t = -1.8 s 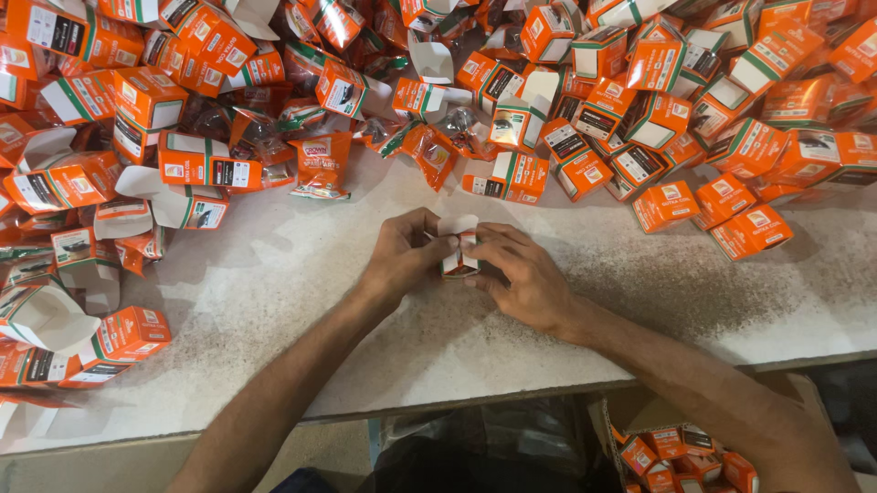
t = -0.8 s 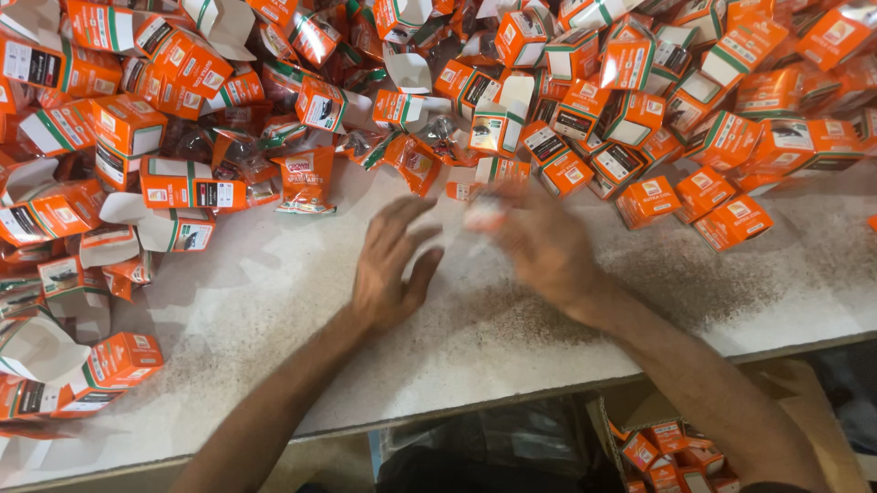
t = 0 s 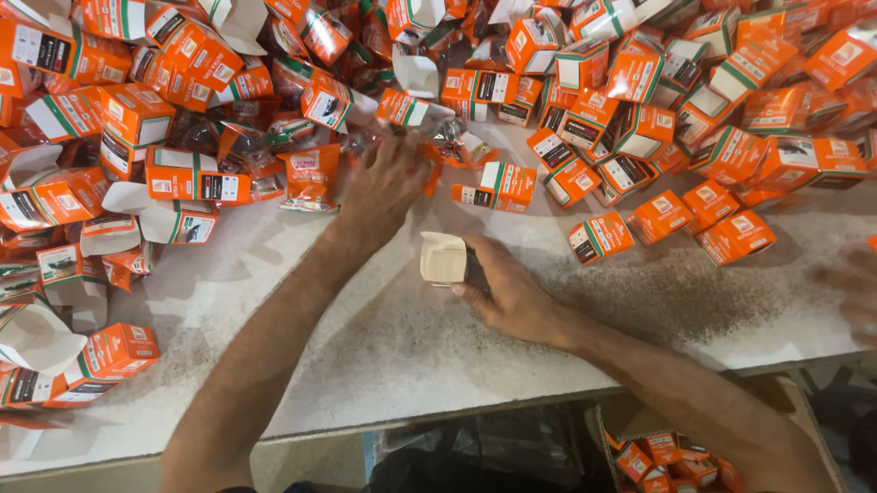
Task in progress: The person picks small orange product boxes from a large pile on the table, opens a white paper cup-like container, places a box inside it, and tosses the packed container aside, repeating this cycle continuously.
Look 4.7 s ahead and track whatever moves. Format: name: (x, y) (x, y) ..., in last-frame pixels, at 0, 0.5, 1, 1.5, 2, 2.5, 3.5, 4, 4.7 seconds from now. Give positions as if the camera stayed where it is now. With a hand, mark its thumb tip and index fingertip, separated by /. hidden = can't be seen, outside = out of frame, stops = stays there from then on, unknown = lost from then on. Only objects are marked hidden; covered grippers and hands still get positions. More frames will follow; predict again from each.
orange product box: (444, 260) (455, 253) (450, 251) (442, 251) (450, 259) (458, 260) (566, 131) hidden hidden
orange product box: (499, 186) (499, 186) (499, 186) (499, 186) (499, 186) (499, 186) (499, 186) (519, 193) (456, 253)
orange plastic packet: (419, 164) (436, 279) (450, 254) (435, 246) hidden hidden hidden hidden hidden
orange plastic packet: (460, 145) (460, 145) (460, 145) (460, 145) (460, 145) (460, 145) (460, 145) (474, 160) (433, 274)
left hand: (399, 187)/(422, 159) (432, 280)/(422, 262) (448, 250)/(432, 221) (441, 255)/(438, 239) (437, 254)/(448, 233) (448, 282)/(451, 258) (419, 268)/(417, 240) (448, 170)/(469, 138) (430, 285)/(422, 260)
right hand: (460, 281)/(469, 229) (467, 284)/(469, 233) (460, 285)/(462, 234) (462, 286)/(446, 242) (463, 281)/(466, 256) (463, 279)/(465, 247) (515, 198)/(539, 160) (548, 186)/(519, 164) (453, 295)/(445, 239)

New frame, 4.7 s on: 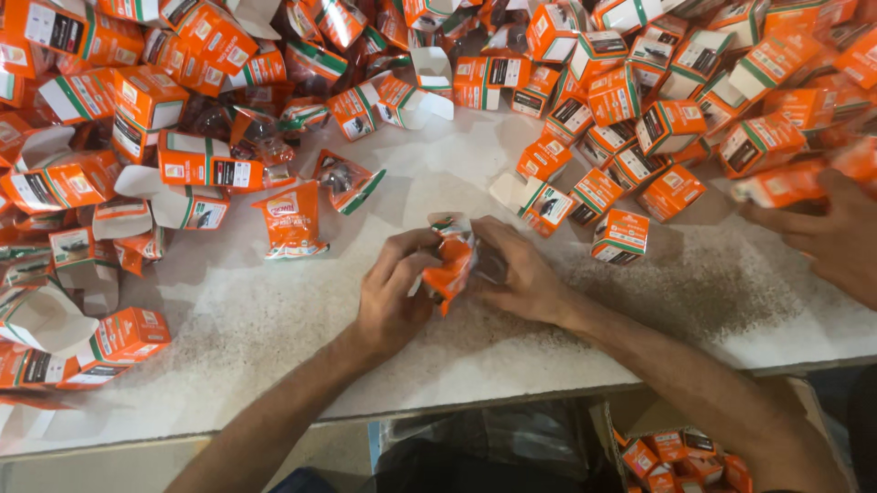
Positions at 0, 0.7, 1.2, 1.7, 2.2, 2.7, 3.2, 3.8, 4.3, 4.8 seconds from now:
orange product box: (469, 246) (450, 245) (444, 248) (455, 254) (457, 259) (527, 120) (508, 124) stops
orange product box: (543, 204) (543, 204) (543, 204) (543, 204) (543, 204) (534, 214) (459, 230) (484, 245) (465, 241) (463, 243)
orange plastic packet: (448, 267) (451, 244) (442, 247) hidden hidden hidden hidden hidden hidden hidden
orange plastic packet: (347, 181) (347, 181) (347, 181) (347, 181) (347, 181) (347, 181) (366, 195) (473, 251) (468, 242) (461, 247)
left hand: (441, 278)/(435, 253) (441, 245)/(423, 216) (425, 244)/(440, 241) (454, 275)/(456, 240) (447, 285)/(444, 272) (511, 185)/(506, 115) (355, 202)/(373, 182) (460, 265)/(471, 234) (466, 233)/(443, 206) (438, 239)/(453, 234)
right hand: (464, 289)/(458, 232) (465, 278)/(469, 223) (471, 279)/(456, 240) (468, 280)/(470, 244) (464, 281)/(471, 237) (526, 234)/(547, 193) (468, 264)/(478, 199) (474, 278)/(470, 228) (468, 283)/(480, 229) (472, 281)/(470, 238)

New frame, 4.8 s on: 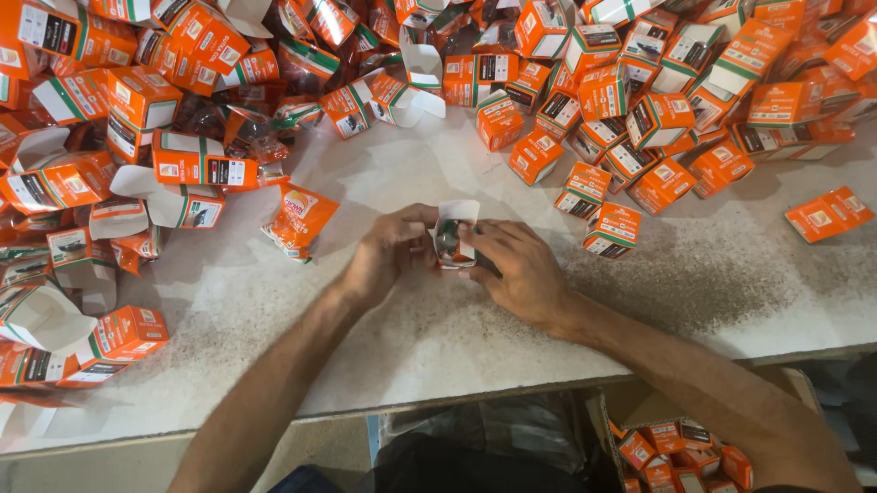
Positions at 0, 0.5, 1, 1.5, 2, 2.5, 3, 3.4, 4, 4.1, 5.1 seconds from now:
orange product box: (456, 238) (459, 249) (465, 254) (586, 54) hidden hidden hidden hidden hidden hidden hidden
orange product box: (348, 108) (348, 108) (348, 108) (336, 108) (469, 224) (456, 241) (453, 239) stops
orange product box: (396, 97) (396, 97) (396, 97) (396, 97) (624, 213) (711, 276) stops
orange plastic packet: (299, 220) (299, 220) (299, 220) (299, 220) (299, 220) (421, 253) (457, 244) (440, 230) (450, 234) (452, 236) (452, 242)
left hand: (431, 234)/(446, 229) (446, 255)/(456, 230) (451, 279)/(454, 267) (370, 132)/(360, 86) (426, 240)/(404, 200) (416, 260)/(416, 243) (456, 252)/(456, 228) (443, 234)/(414, 202) (442, 226)/(435, 233) (446, 224)/(427, 232) (445, 235)/(451, 217)
right hand: (466, 276)/(464, 233) (467, 273)/(479, 242) (471, 273)/(476, 248) (487, 205)/(519, 147) (472, 233)/(474, 192) (461, 274)/(461, 227) (462, 276)/(460, 223) (458, 275)/(457, 221) (458, 270)/(471, 207) (459, 272)/(471, 215) (472, 266)/(461, 236)

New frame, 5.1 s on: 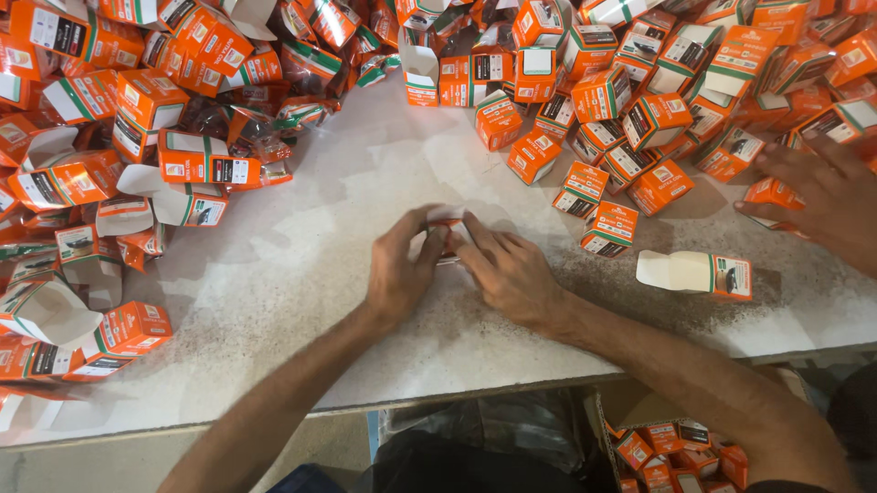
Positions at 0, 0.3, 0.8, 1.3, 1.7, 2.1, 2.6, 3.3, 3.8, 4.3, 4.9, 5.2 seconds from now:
orange product box: (445, 237) (450, 242) (444, 227) (466, 217) (794, 60) (731, 171) stops
orange product box: (706, 274) (706, 274) (706, 274) (706, 274) (706, 274) (674, 284) (476, 251) (472, 264) (470, 259) (474, 266) (474, 261) (581, 125)
orange plastic packet: (447, 240) (447, 243) (448, 251) (446, 239) (444, 231) (437, 236) (411, 254) (471, 258) (468, 259) hidden hidden hidden
left hand: (442, 233)/(448, 216) (444, 267)/(436, 237) (443, 244)/(441, 233) (444, 274)/(439, 242) (444, 272)/(453, 226) (426, 267)/(438, 232) (424, 280)/(408, 261) (471, 261)/(451, 227) (452, 256)/(464, 250) (470, 283)/(476, 252) (464, 301)/(463, 271) (227, 181)/(217, 134)
right hand: (469, 264)/(458, 234) (457, 270)/(466, 218) (466, 234)/(460, 212) (496, 214)/(485, 200) (779, 156)/outside (646, 309)/(687, 259) (480, 296)/(481, 217) (474, 294)/(481, 240) (487, 288)/(474, 250) (489, 288)/(498, 258) (501, 291)/(482, 272) (507, 202)/(544, 145)

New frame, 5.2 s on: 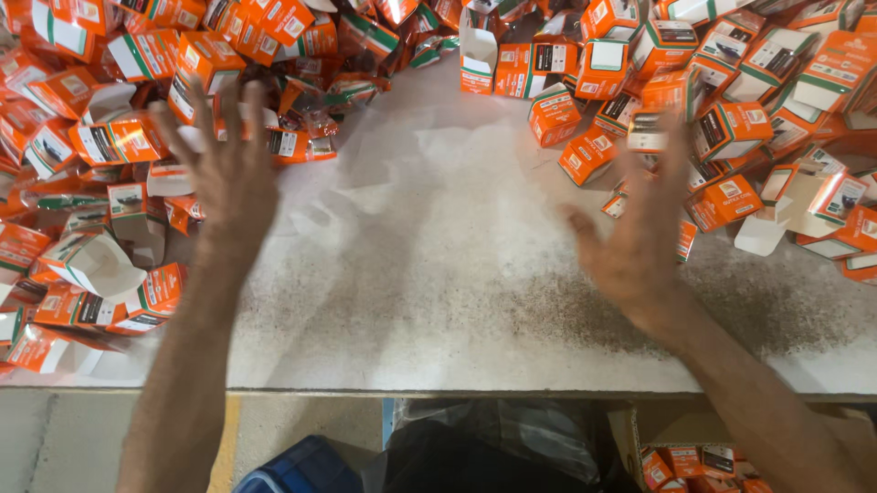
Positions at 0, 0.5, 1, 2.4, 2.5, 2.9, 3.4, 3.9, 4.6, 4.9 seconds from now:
orange product box: (648, 133) (640, 156) stops
orange product box: (254, 137) (490, 220) (489, 246) (483, 254) (482, 253) (490, 256) (492, 255) (514, 226) (739, 81) (739, 81)
orange product box: (240, 184) (240, 184) (240, 184) (240, 184) (240, 184) (240, 184) (240, 184) (240, 184) (502, 231) (497, 239)
orange plastic packet: hidden hidden (389, 177) (479, 255) (479, 254) hidden hidden hidden hidden hidden
orange plastic packet: hidden (309, 119) (367, 141) (367, 161) (367, 161) (367, 161) (367, 161) (367, 161) (367, 161) (416, 191)
left hand: (269, 156)/(265, 108) (423, 228)/(444, 191) (396, 189)/(377, 163) (478, 243)/(474, 239) (474, 246)/(478, 227) (480, 273)/(479, 253) (485, 282)/(483, 265) (426, 246)/(406, 208) (408, 182)/(377, 142) (401, 211)/(400, 195)
right hand: (559, 208)/(613, 153) (502, 222)/(498, 187) (493, 276)/(501, 227) (491, 285)/(491, 260) (493, 284)/(496, 261) (493, 280)/(503, 232) (495, 285)/(502, 236) (515, 246)/(535, 192) (490, 263)/(503, 208) (489, 272)/(503, 218)

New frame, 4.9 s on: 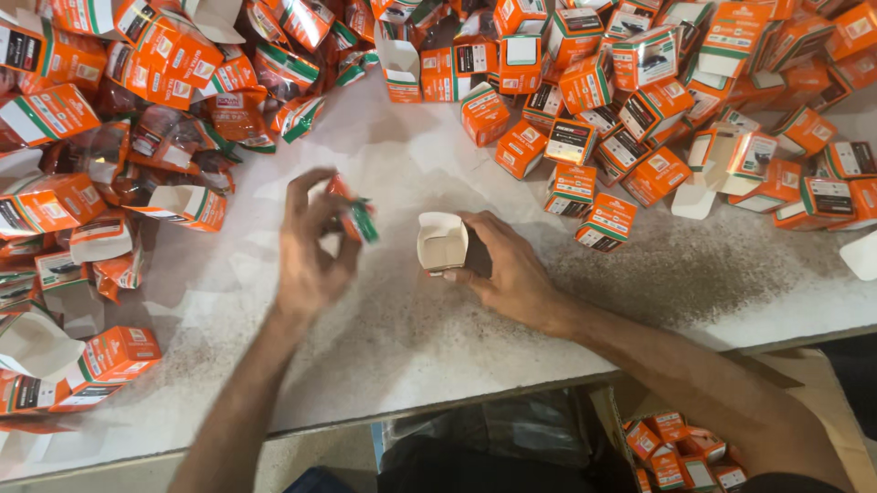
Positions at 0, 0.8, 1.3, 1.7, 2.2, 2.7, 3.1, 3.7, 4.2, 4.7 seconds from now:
orange product box: (443, 245) (440, 245) (434, 249) (442, 258) (441, 255) (578, 89) (543, 113) stops
orange product box: (186, 207) (186, 207) (186, 207) (186, 207) (186, 207) (179, 204) (436, 247) (440, 242) (439, 242) (432, 241)
orange plastic packet: (351, 212) (439, 250) (425, 259) hidden hidden hidden hidden hidden hidden hidden
orange plastic packet: (297, 116) (297, 116) (297, 116) (297, 116) (297, 116) (297, 116) (297, 116) (399, 242) (430, 234) (430, 241)
left hand: (351, 231)/(346, 216) (436, 245)/(416, 216) (419, 243)/(433, 236) (434, 253)/(435, 228) (439, 283)/(437, 266) (223, 213)/(200, 178) (336, 177)/(354, 131) (403, 256)/(406, 231) (447, 255)/(446, 236) (435, 230)/(436, 223)
right hand: (449, 277)/(453, 222) (451, 282)/(452, 230) (456, 282)/(438, 237) (456, 281)/(449, 243) (461, 281)/(452, 256) (482, 202)/(502, 153) (441, 270)/(443, 209) (451, 272)/(450, 223) (450, 275)/(446, 220) (448, 274)/(451, 227)

